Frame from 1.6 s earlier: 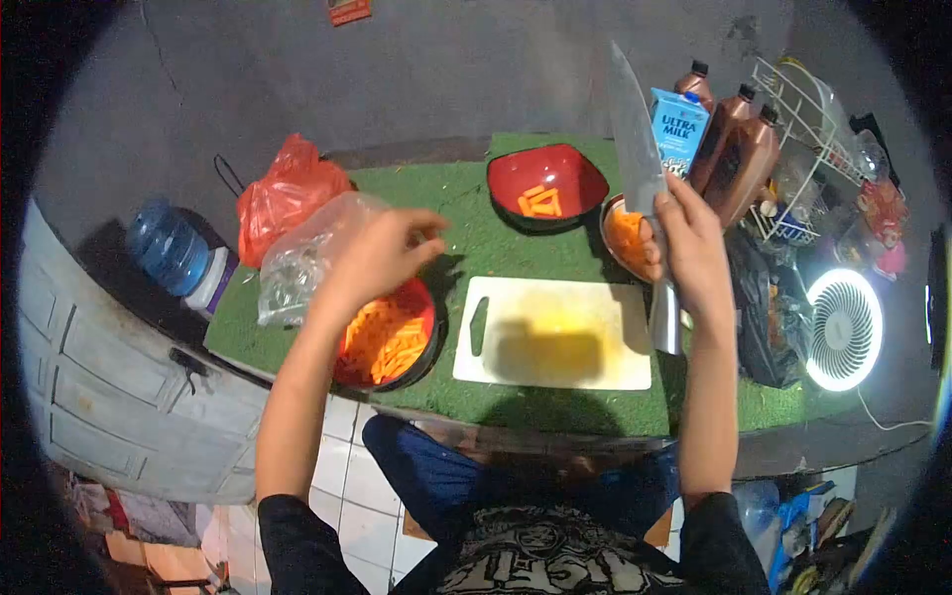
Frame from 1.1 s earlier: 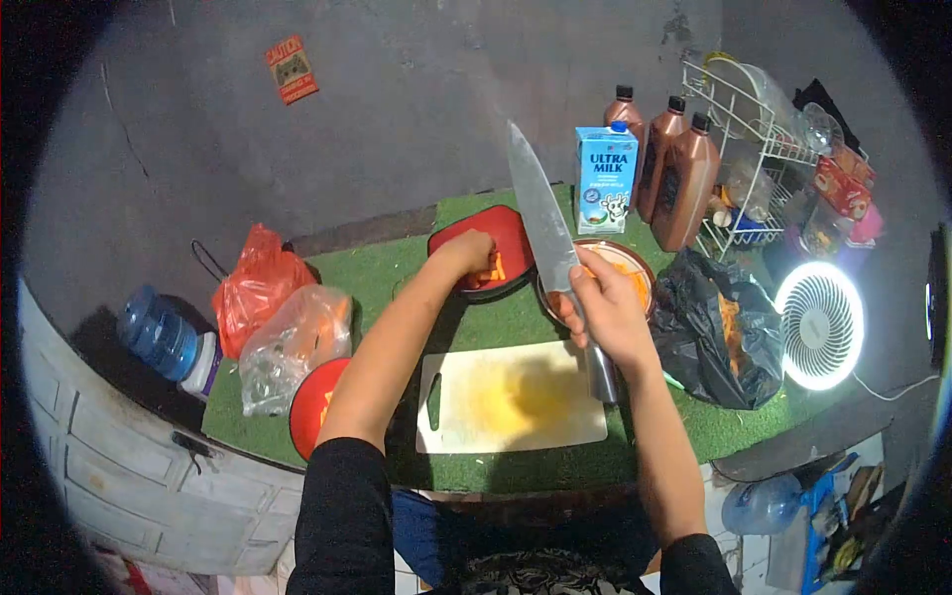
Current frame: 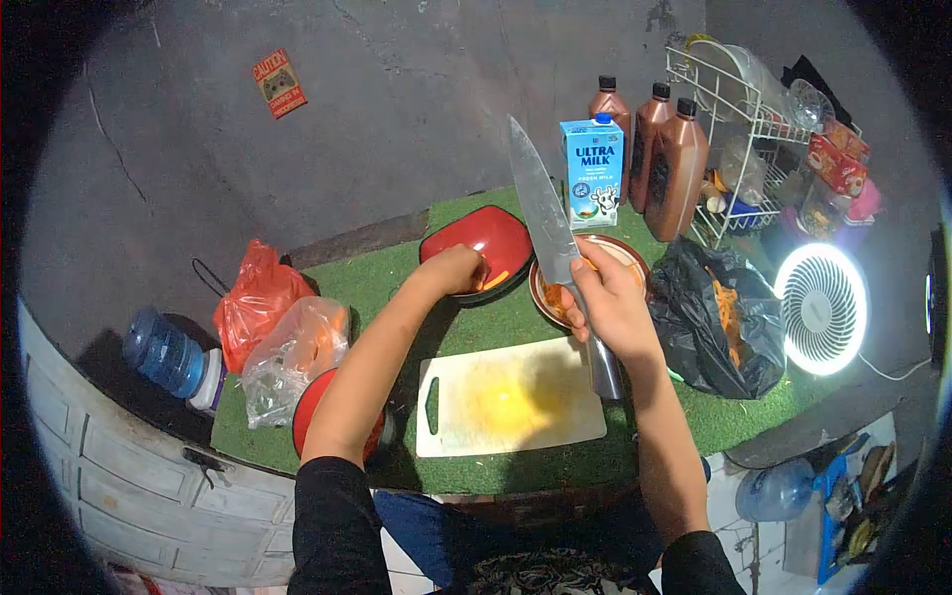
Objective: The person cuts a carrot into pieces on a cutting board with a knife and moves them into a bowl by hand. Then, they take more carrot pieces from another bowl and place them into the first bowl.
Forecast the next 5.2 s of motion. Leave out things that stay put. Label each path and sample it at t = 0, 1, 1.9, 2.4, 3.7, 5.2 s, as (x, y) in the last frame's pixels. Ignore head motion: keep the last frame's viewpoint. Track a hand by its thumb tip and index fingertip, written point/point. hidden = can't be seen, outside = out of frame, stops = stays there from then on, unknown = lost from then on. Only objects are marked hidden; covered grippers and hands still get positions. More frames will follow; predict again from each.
large steel chef's knife: (558, 253) (546, 288) (542, 438) (537, 441) (563, 413) (519, 418)
short carrot piece: hidden (524, 415) (519, 411) (518, 412) (503, 411) (503, 412)
left hand: (470, 282)/(477, 278) (496, 406)/(503, 382) (528, 427)/(518, 398) (527, 428)/(519, 402) (505, 431)/(497, 389) (506, 422)/(502, 400)
right hand: (574, 262)/(558, 241) (553, 283)/(542, 265) (554, 470)/(557, 406) (545, 480)/(545, 416) (570, 424)/(568, 381) (535, 441)/(524, 381)

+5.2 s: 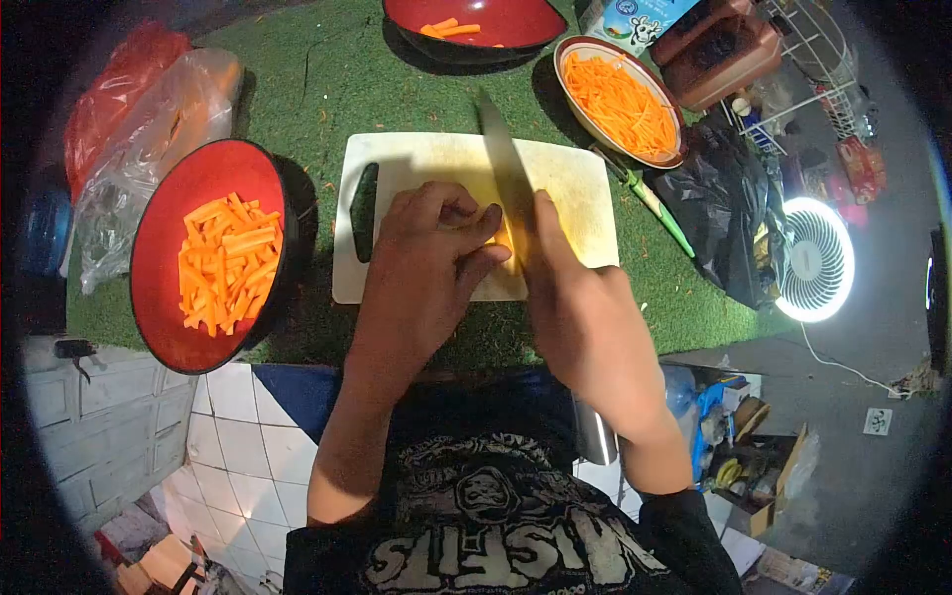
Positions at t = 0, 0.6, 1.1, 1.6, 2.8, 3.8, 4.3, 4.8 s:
large steel chef's knife: (533, 253) (525, 263) (523, 229) (514, 248) (507, 223) (661, 275) (659, 286) (655, 288)
left hand: (499, 256)/(494, 216) (494, 258)/(491, 214) (488, 256)/(487, 214) (484, 252)/(486, 217) (482, 251)/(475, 233) (494, 237)/(499, 229) (495, 255)/(508, 242) (493, 223)/(498, 222)
right hand: (547, 295)/(558, 194) (536, 313)/(532, 215) (529, 265)/(528, 174) (520, 290)/(527, 199) (506, 248)/(508, 165) (671, 300)/(669, 228) (668, 303)/(672, 228) (668, 308)/(668, 237)

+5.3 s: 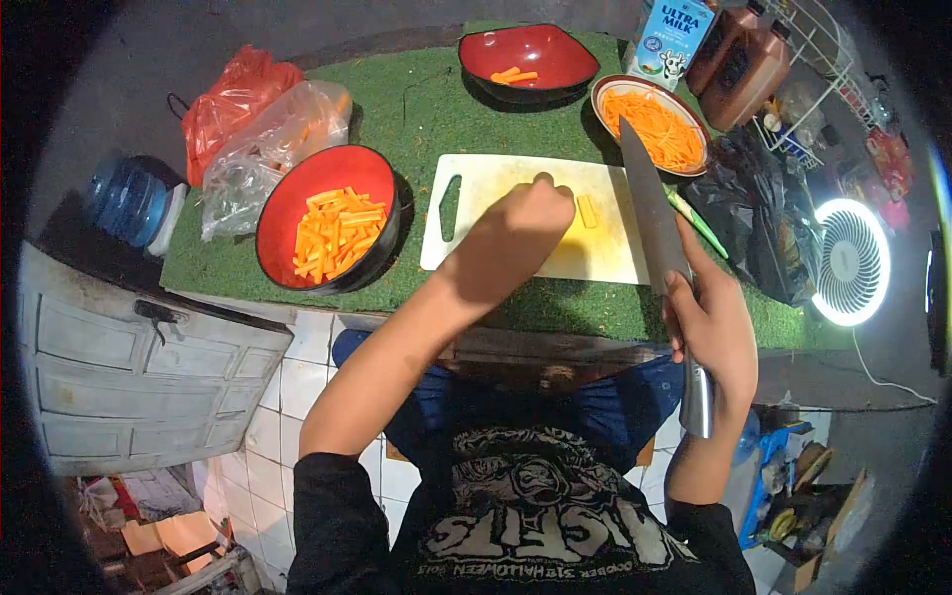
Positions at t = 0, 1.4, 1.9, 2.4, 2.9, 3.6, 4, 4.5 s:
large steel chef's knife: (666, 268) (401, 181) (388, 181) (484, 100) (698, 217) (668, 259) (623, 246) (608, 246)
short carrot piece: hidden (383, 171) (348, 190) hidden hidden hidden hidden hidden
left hand: (549, 218)/(551, 216) (355, 227)/(374, 157) (320, 238)/(328, 193) (290, 213)/(306, 183) (577, 228)/(581, 191) (558, 212)/(568, 202) (575, 235)/(574, 207) (570, 233)/(561, 197)
right hand: (674, 283)/(674, 223) (420, 245)/(414, 218) (413, 242)/(381, 194) (524, 159)/(505, 106) (715, 243)/(704, 177) (684, 293)/(681, 234) (629, 265)/(633, 200) (611, 273)/(616, 201)

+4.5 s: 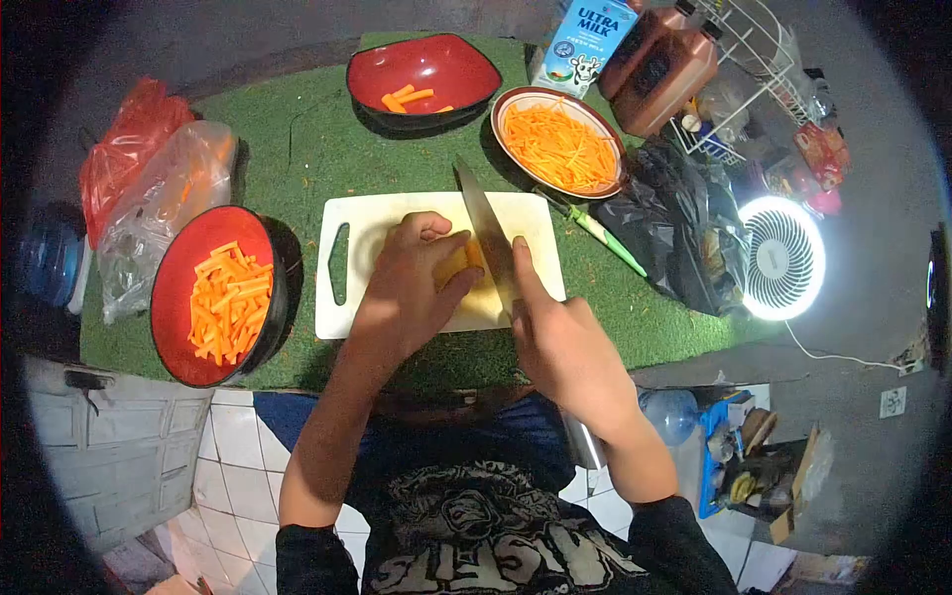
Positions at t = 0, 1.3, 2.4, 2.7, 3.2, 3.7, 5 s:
large steel chef's knife: (515, 295) (502, 278) (493, 275) (487, 276) (495, 258) (482, 275) (581, 281)
left hand: (471, 278)/(460, 237) (469, 276)/(462, 240) (468, 277)/(462, 244) (467, 275)/(464, 246) (463, 279)/(460, 248) (456, 275)/(456, 249) (468, 258)/(473, 254)
right hand: (520, 323)/(520, 243) (508, 304)/(506, 225) (498, 300)/(512, 218) (495, 298)/(495, 226) (502, 277)/(502, 211) (490, 285)/(490, 225) (586, 293)/(597, 231)

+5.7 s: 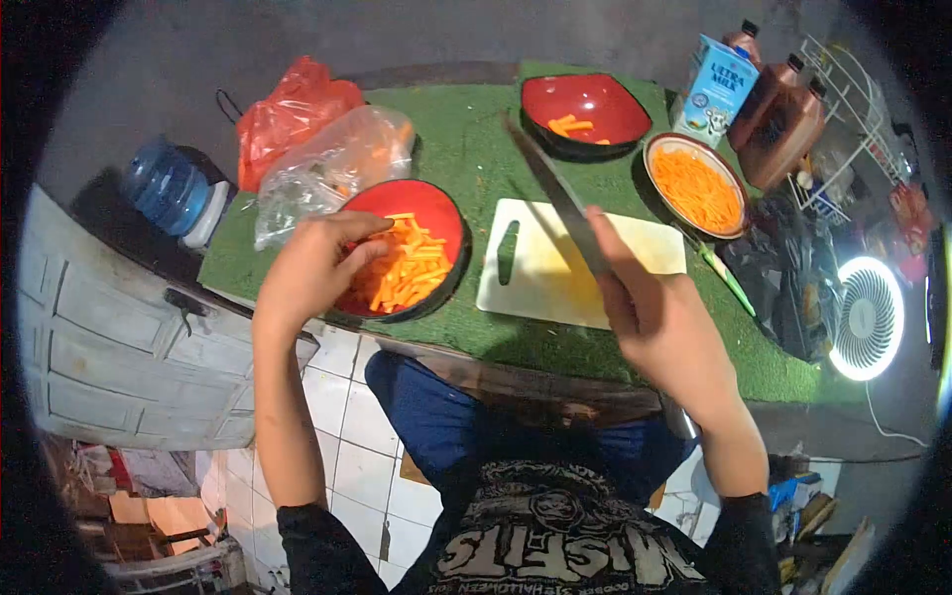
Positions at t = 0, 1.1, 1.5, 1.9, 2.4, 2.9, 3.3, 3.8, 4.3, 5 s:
large steel chef's knife: (599, 260) (499, 182) (669, 128) (676, 133) (713, 141) (680, 204) (641, 288) (632, 297) (625, 295) (631, 306)
thick carrot piece: hidden hidden hidden hidden (636, 231) (612, 268) stops
left hand: (374, 239)/(377, 223) (358, 255)/(370, 206) (518, 122)/(532, 103) (566, 140)/(559, 130) (635, 252)/(646, 192) (602, 290)/(598, 236) (610, 282)/(603, 248) (613, 285)/(604, 253) (611, 283)/(611, 261) (612, 294)/(611, 250)
right hand: (605, 292)/(593, 211) (519, 224)/(503, 187) (690, 134)/(681, 109) (699, 150)/(678, 122) (729, 146)/(710, 121) (684, 207)/(688, 152) (650, 328)/(654, 253) (636, 342)/(651, 264) (628, 347)/(640, 264) (637, 331)/(640, 262)

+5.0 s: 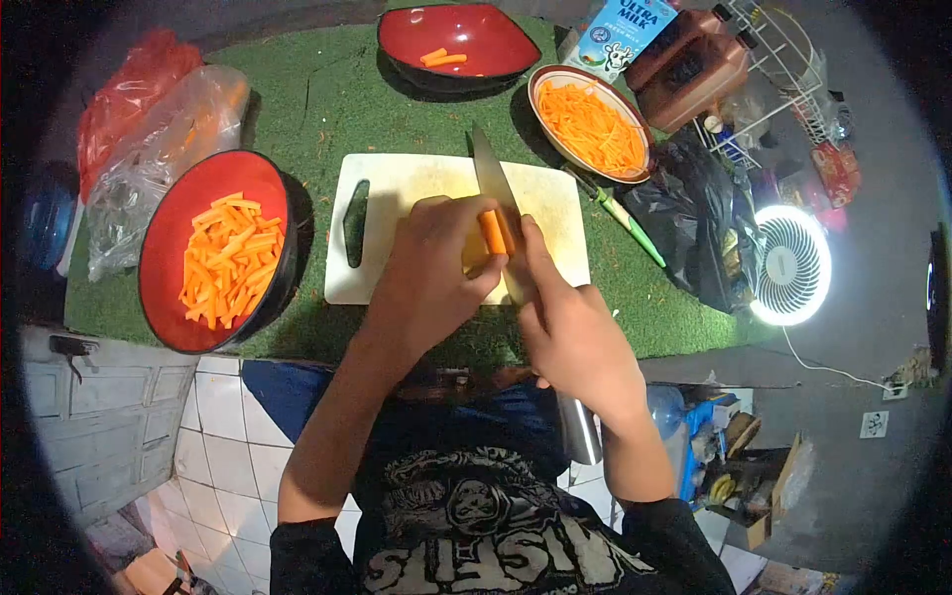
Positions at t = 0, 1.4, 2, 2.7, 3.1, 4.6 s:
large steel chef's knife: (521, 275) (604, 270) (559, 285) (556, 282) (560, 281) (541, 264)
thick carrot piece: (492, 232) hidden (525, 245) stops
left hand: (495, 261)/(489, 207) (526, 285)/(536, 252) (528, 273)/(519, 225) (524, 271)/(515, 223) (526, 272)/(516, 227) (514, 272)/(516, 232)
right hand: (532, 306)/(529, 220) (613, 292)/(614, 226) (566, 308)/(570, 230) (558, 312)/(577, 230) (563, 315)/(580, 229) (536, 290)/(558, 214)

